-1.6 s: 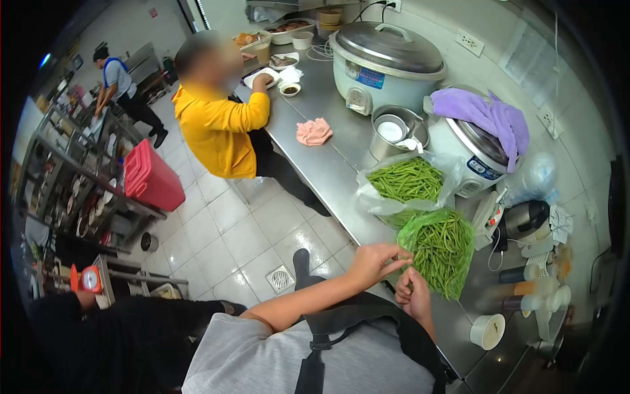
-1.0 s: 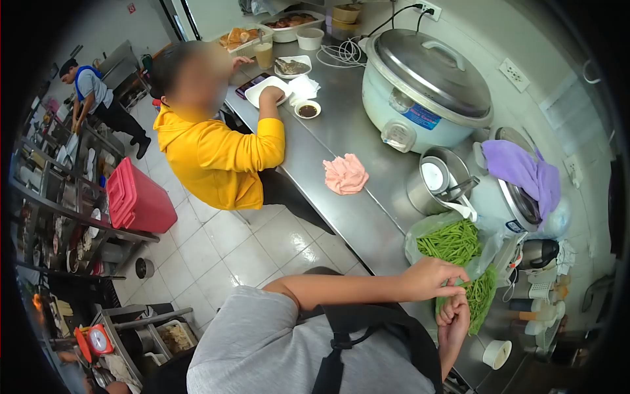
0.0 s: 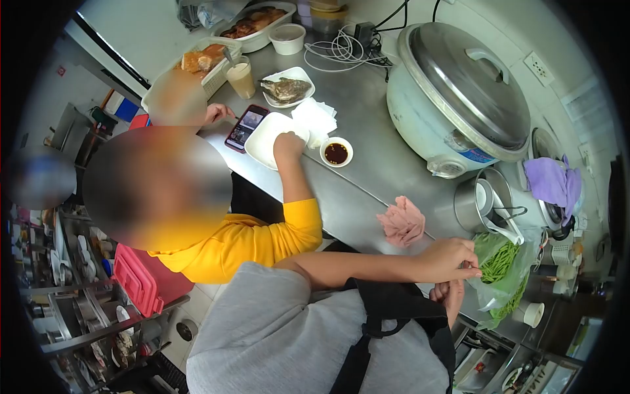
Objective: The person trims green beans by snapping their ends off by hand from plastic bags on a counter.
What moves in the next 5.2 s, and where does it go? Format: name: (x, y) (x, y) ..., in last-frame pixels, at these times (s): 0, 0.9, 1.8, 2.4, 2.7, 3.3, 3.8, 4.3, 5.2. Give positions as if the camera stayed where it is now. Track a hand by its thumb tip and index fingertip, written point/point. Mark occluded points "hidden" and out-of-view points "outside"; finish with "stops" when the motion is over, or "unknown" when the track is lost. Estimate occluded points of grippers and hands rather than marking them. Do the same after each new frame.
green bean: (474, 266) (470, 260) (462, 262) (485, 281) hidden hidden hidden hidden hidden
green bean: hidden hidden hidden hidden hidden hidden hidden (526, 298) (523, 317)
left hand: (476, 275)/(471, 269) (465, 267)/(467, 259) (453, 269)/(460, 262) (480, 286)/(483, 279) (511, 286)/(515, 279) (513, 312)/(518, 311) (520, 292)/(522, 289) (524, 297)/(526, 291) (523, 320)/(527, 316)
right hand: (455, 270)/(449, 275) (432, 276)/(430, 275) (417, 276)/(410, 282) (439, 308)/(432, 310) (467, 339)/(462, 340) (489, 346)/(486, 346) (532, 308)/(529, 305) (528, 304)/(524, 302) (522, 320)/(518, 321)

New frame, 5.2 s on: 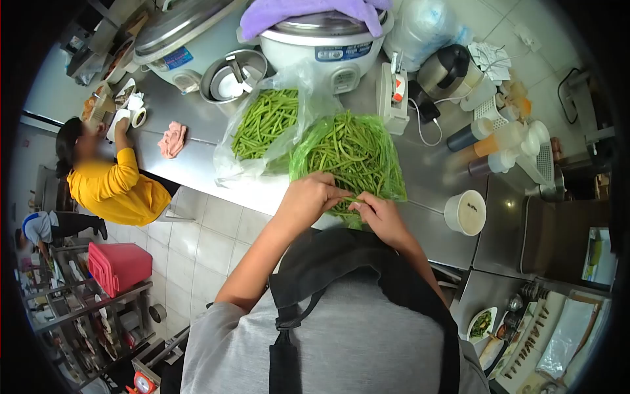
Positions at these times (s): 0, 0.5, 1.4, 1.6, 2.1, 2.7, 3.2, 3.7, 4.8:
green bean: (350, 198) (351, 192) (344, 180) (280, 131) hidden hidden hidden hidden hidden
green bean: hidden hidden hidden hidden hidden hidden hidden (339, 152) (356, 162)
left hand: (337, 199)/(347, 191) (346, 201)/(350, 195) (342, 181)/(345, 179) (280, 134)/(281, 129) (325, 157)/(326, 139) (323, 172)/(317, 163) (331, 173)/(328, 166) (336, 156)/(334, 145) (354, 165)/(357, 157)
right hand: (358, 205)/(355, 210) (362, 189)/(352, 198) (374, 167)/(368, 175) (378, 169)/(369, 168) (358, 165)/(352, 160) (353, 183)/(355, 158) (358, 178)/(361, 158) (357, 180)/(355, 165) (365, 174)/(358, 167)

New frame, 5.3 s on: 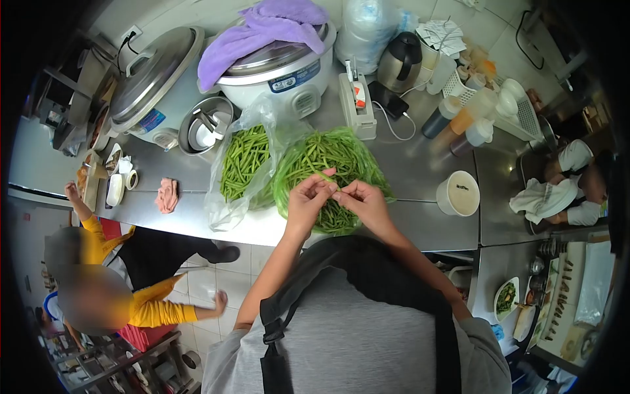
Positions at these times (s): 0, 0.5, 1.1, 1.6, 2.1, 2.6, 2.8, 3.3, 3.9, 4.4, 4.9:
green bean: hidden hidden hidden (331, 178) (337, 186) (329, 192) (326, 193) (324, 193) hidden hidden hidden
left hand: (335, 186)/(335, 179) (318, 188)/(317, 171) (327, 170)/(325, 165) (320, 178)/(320, 172) (330, 193)/(332, 187) (322, 185)/(320, 180) (318, 186)/(317, 181) (314, 190)/(322, 192) (237, 171)/(229, 167) (328, 174)/(331, 164) (333, 183)/(336, 173)
right hand: (339, 196)/(340, 197) (359, 185)/(361, 189) (365, 184)/(366, 173) (337, 188)/(340, 189) (344, 182)/(339, 187) (339, 192)/(335, 208) (336, 197)/(336, 212) (334, 197)/(332, 208) (325, 167)/(328, 164) (341, 173)/(349, 174) (346, 178)/(346, 186)

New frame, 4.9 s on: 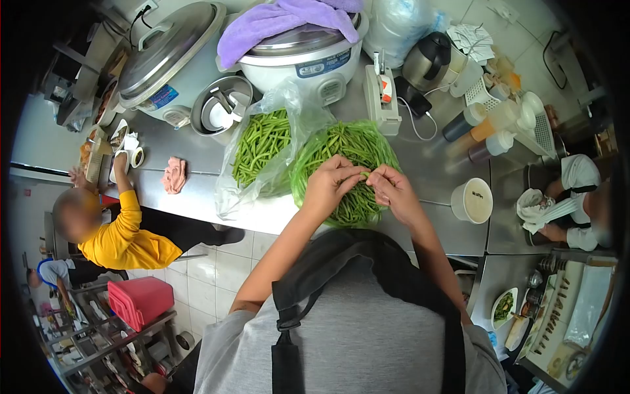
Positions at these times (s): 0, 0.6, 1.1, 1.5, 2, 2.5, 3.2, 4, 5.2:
green bean: (366, 174) (367, 189) (349, 185) (349, 174) (281, 142) hidden hidden hidden hidden
green bean: hidden hidden hidden hidden hidden hidden (346, 177) (354, 185) (258, 149)
left hand: (358, 179)/(362, 169) (362, 191)/(365, 183) (345, 173)/(348, 167) (343, 182)/(344, 173) (277, 145)/(277, 139) (344, 183)/(351, 168) (346, 161)/(349, 153) (345, 190)/(346, 187) (266, 151)/(267, 154)
right hand: (374, 176)/(372, 184) (403, 157)/(398, 160) (357, 197)/(351, 203) (362, 171)/(358, 174) (365, 170)/(361, 176) (371, 156)/(374, 153) (351, 191)/(346, 199) (374, 171)/(369, 179) (376, 166)/(377, 170)

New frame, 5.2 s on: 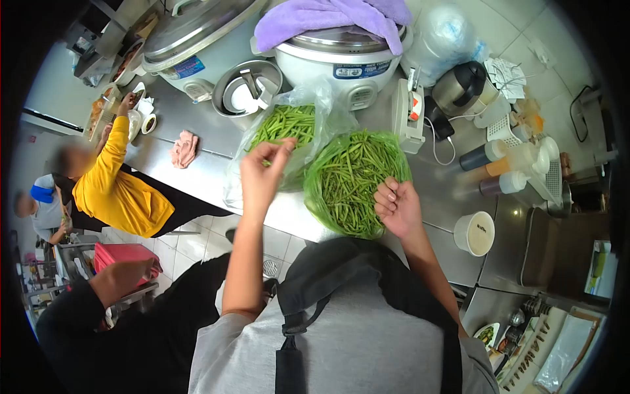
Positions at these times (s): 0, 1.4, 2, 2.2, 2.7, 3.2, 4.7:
green bean: hidden (367, 187) (380, 184) (382, 185) (367, 187) (359, 201) (366, 205)
left hand: (291, 147)/(290, 150) (358, 188)/(356, 182) (373, 192)/(372, 188) (375, 192)/(376, 190) (364, 182)/(371, 187) (359, 189)/(360, 200) (364, 194)/(356, 212)
right hand: (396, 184)/(396, 188) (378, 193)/(375, 193) (394, 183)/(384, 191) (393, 183)/(385, 192) (372, 200)/(363, 209) (364, 210)/(362, 212) (371, 212)/(375, 214)

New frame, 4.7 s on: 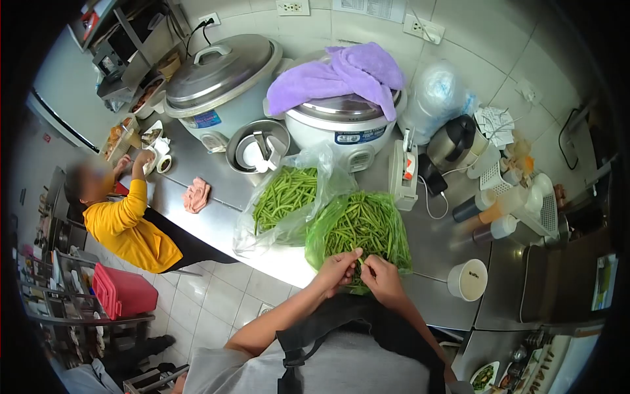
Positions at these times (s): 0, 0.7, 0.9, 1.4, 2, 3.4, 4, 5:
green bean: (360, 259) (354, 252) (316, 217) hidden hidden hidden hidden hidden
green bean: hidden hidden hidden hidden (364, 231) (358, 244) (302, 383) outside
left hand: (358, 249)/(351, 265) (346, 244)/(353, 254) (311, 213)/(314, 223) (344, 230)/(343, 227) (350, 235)/(345, 231) (359, 228)/(363, 225) (278, 386)/(276, 375) outside
right hand: (364, 266)/(368, 267) (373, 257)/(366, 265) (371, 252)/(367, 261) (382, 238)/(382, 231) (377, 241)/(381, 225) (362, 232)/(350, 238) (316, 382)/(325, 384) outside

